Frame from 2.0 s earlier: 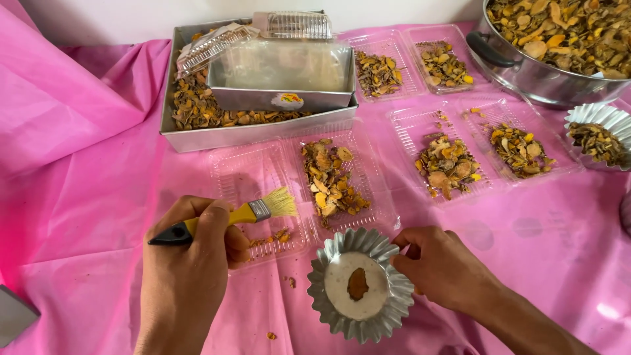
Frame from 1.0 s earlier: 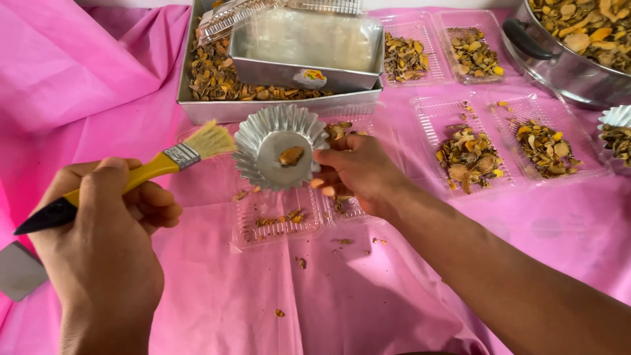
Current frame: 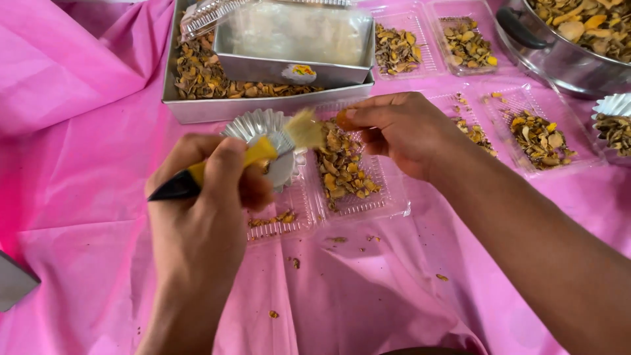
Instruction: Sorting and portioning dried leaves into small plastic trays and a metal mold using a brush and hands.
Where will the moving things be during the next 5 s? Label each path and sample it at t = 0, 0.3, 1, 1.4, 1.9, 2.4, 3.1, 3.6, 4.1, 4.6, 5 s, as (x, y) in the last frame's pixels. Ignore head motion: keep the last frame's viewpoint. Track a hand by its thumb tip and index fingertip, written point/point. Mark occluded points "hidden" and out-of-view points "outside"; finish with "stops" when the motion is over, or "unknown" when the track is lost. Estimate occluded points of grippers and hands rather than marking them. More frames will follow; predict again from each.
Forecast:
yellow paintbrush with black tip: (245, 156) (274, 144) (279, 137) (268, 131) (290, 142) (315, 145) (254, 153) (126, 182) (183, 177) (303, 135) (295, 134)
round tan dried slice: (345, 119) (351, 117) (359, 105) (368, 120) (379, 135) (372, 128) (351, 127) (249, 170) stops
orange-brown dried slice: hidden hidden hidden hidden hidden hidden hidden hidden (327, 131) (360, 115) (379, 93)
left hand: (232, 146)/(249, 164) (265, 134)/(283, 152) (270, 117)/(289, 134) (257, 117)/(279, 142) (278, 123)/(291, 147) (307, 137)/(311, 163) (243, 145)/(259, 166) (109, 172)/(126, 185) (168, 166)/(182, 183) (286, 125)/(299, 145) (280, 110)/(298, 142)
right hand: (347, 119)/(345, 119) (358, 119)/(352, 120) (370, 122)/(352, 106) (380, 125)/(365, 110) (381, 127)/(381, 122) (374, 131)/(377, 124) (359, 129)/(360, 127) (338, 116)/(337, 109) (328, 140)/(330, 145) (363, 109)/(361, 107) (396, 103)/(383, 85)

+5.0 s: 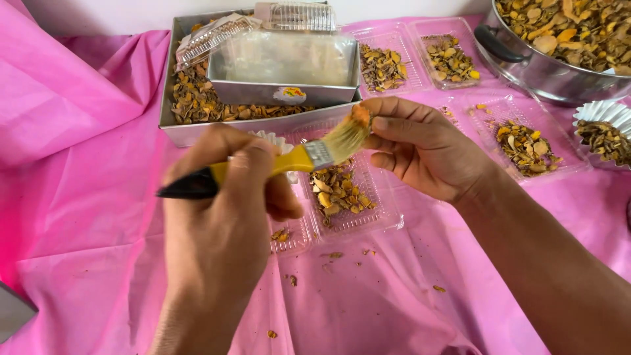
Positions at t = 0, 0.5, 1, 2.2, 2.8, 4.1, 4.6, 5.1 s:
yellow paintbrush with black tip: (276, 164) (302, 167) (310, 164) (300, 158) (146, 184) (261, 201) (290, 202) (300, 193)
orange-brown dried slice: (361, 115) (369, 120) (372, 128) (371, 148) (259, 178) (260, 181) hidden hidden
yellow-orange dried slice: hidden hidden hidden hidden hidden (332, 171) (357, 159) (361, 156)
left hand: (261, 142)/(279, 170) (285, 149)/(300, 171) (293, 149)/(304, 166) (285, 152)/(297, 166) (126, 177)/(141, 189) (249, 196)/(261, 209) (272, 183)/(285, 202) (284, 177)/(292, 197)
right hand: (378, 124)/(364, 108) (381, 131)/(365, 120) (380, 140)/(370, 136) (384, 141)/(377, 135) (303, 147)/(305, 121) (331, 184)/(324, 182) (370, 172)/(358, 154) (374, 166)/(366, 154)

